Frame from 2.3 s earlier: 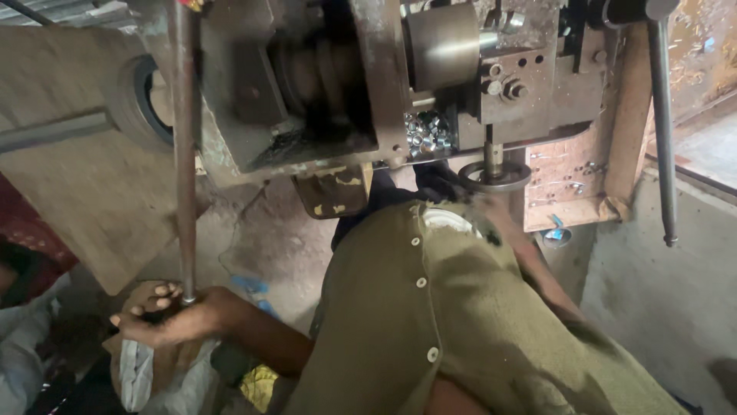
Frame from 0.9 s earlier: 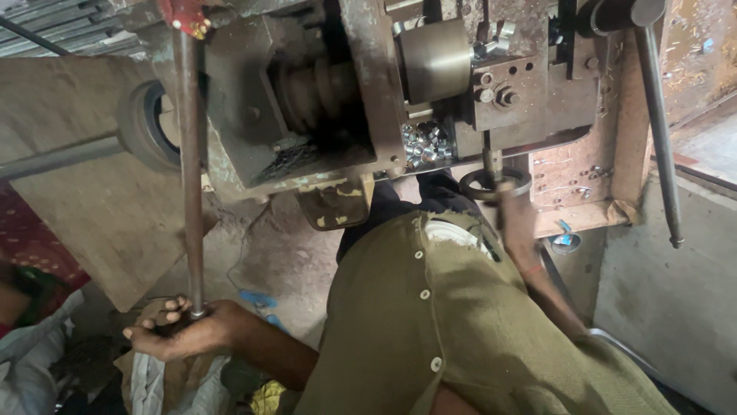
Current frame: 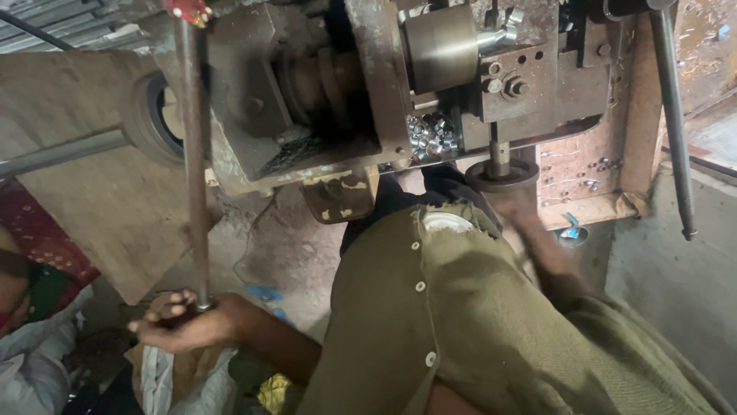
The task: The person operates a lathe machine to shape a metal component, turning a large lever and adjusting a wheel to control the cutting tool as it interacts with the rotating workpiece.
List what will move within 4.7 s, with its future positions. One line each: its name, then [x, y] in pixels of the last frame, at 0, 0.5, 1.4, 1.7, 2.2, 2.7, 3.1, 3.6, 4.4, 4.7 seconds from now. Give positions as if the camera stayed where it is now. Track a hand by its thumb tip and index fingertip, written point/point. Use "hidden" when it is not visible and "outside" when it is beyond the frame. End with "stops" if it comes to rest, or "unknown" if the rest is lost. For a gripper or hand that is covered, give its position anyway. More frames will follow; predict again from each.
left hand: [136, 332]/[157, 316] [132, 328]/[158, 315] [134, 336]/[144, 320] [133, 329]/[156, 318] [161, 325]/[158, 310] [130, 330]/[164, 315] [130, 329]/[154, 316] [166, 315]/[141, 315] [139, 334]/[155, 320] [164, 321]/[154, 319]
right hand: [472, 184]/[477, 182] [469, 193]/[473, 187] [560, 167]/[527, 201] [466, 186]/[465, 174] [477, 175]/[479, 171] [511, 193]/[505, 188] [512, 179]/[495, 188] [556, 166]/[522, 196] [485, 201]/[477, 198] [488, 177]/[487, 179]

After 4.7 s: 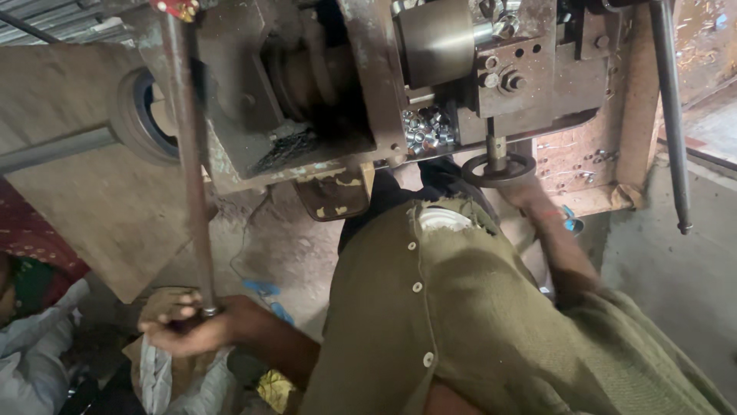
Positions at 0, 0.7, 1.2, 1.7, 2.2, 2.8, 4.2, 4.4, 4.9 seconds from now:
left hand: [161, 324]/[150, 321] [140, 336]/[145, 316] [132, 332]/[152, 319] [130, 332]/[153, 323] [162, 340]/[154, 320] [129, 334]/[158, 320] [144, 332]/[136, 315] [167, 321]/[142, 334] [140, 329]/[125, 325]
right hand: [486, 173]/[485, 174] [527, 169]/[504, 192] [552, 161]/[517, 187] [502, 179]/[496, 171] [493, 178]/[492, 167] [474, 190]/[470, 181] [499, 199]/[490, 202] [477, 179]/[478, 178] [520, 181]/[511, 173]

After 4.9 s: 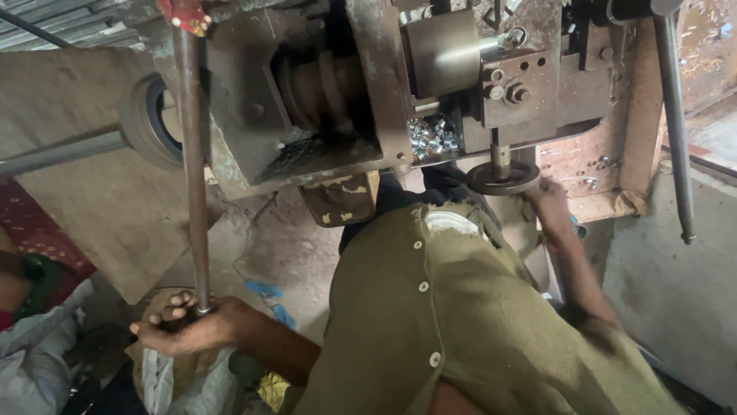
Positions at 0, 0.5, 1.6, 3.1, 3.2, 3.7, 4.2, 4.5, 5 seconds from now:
left hand: [142, 331]/[126, 327] [131, 334]/[149, 319] [136, 335]/[144, 317] [131, 334]/[149, 317] [134, 334]/[155, 317] [132, 334]/[155, 321] [168, 322]/[154, 330] [144, 338]/[142, 326] [131, 333]/[151, 325]
right hand: [519, 186]/[511, 177] [542, 168]/[511, 168] [509, 204]/[504, 203] [547, 168]/[515, 198] [550, 170]/[518, 199] [488, 175]/[482, 171] [473, 183]/[468, 178] [457, 196]/[463, 184] [481, 189]/[481, 187]

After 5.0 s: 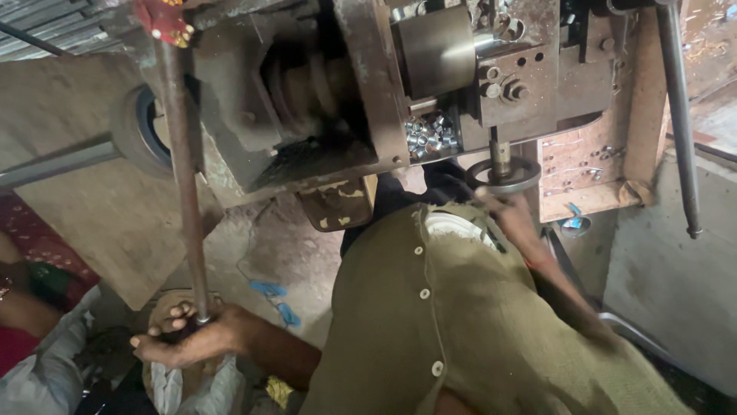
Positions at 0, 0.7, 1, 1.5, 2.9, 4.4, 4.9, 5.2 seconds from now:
long metal lever with red cloth: [185, 181] [184, 180] [189, 181] [191, 179] [190, 181] [201, 184] [190, 181] [189, 180]
left hand: [134, 342]/[154, 334] [133, 343]/[156, 331] [136, 341]/[164, 331] [148, 343]/[157, 326] [136, 342]/[166, 332] [193, 315]/[164, 333] [160, 340]/[151, 342] [139, 346]/[156, 331]
right hand: [485, 190]/[486, 188] [561, 170]/[528, 197] [466, 190]/[476, 187] [479, 191]/[471, 185] [560, 172]/[522, 200] [502, 186]/[490, 176] [515, 173]/[511, 168] [511, 185]/[501, 193]

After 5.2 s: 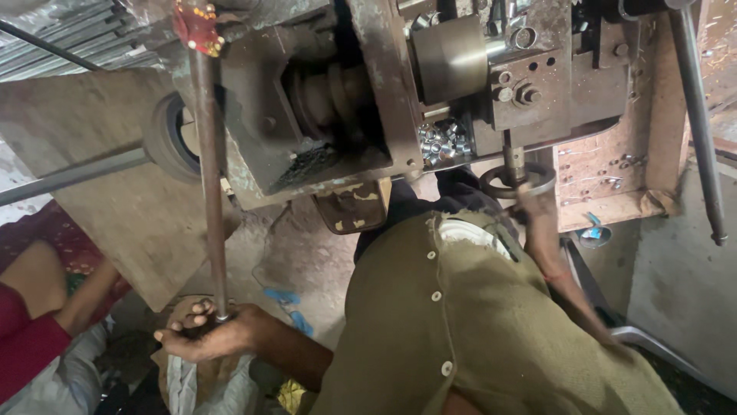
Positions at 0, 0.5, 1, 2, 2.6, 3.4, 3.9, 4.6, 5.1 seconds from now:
left hand: [162, 338]/[177, 325] [160, 337]/[178, 326] [192, 309]/[158, 340] [165, 340]/[173, 326] [183, 323]/[158, 337] [188, 328]/[171, 341] [218, 314]/[189, 335] [172, 345]/[176, 325] [169, 347]/[179, 323]
right hand: [524, 187]/[514, 196] [580, 172]/[544, 203] [476, 192]/[481, 186] [520, 202]/[517, 186] [573, 178]/[537, 174] [482, 192]/[489, 193] [496, 196]/[489, 191] [492, 195]/[495, 189] [578, 174]/[538, 182]

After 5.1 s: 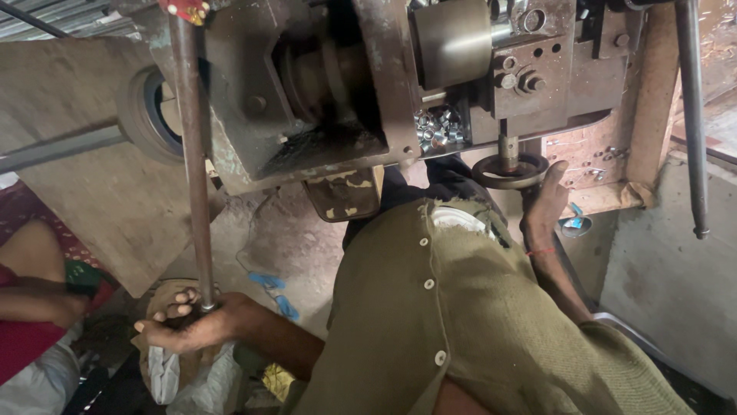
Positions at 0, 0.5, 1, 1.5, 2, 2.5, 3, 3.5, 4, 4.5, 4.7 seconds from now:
left hand: [146, 337]/[156, 312] [150, 333]/[150, 314] [154, 331]/[147, 312] [157, 327]/[142, 319] [155, 333]/[137, 319] [146, 335]/[159, 311] [149, 337]/[157, 314] [192, 302]/[163, 324] [143, 329]/[143, 319] [145, 332]/[174, 319] [142, 331]/[160, 318]
right hand: [565, 163]/[525, 169] [518, 176]/[508, 181] [494, 203]/[489, 198] [478, 192]/[480, 186] [518, 176]/[501, 188] [566, 166]/[529, 187] [473, 180]/[482, 181] [491, 185]/[483, 172] [522, 178]/[513, 170] [558, 166]/[523, 163] [567, 163]/[526, 177]

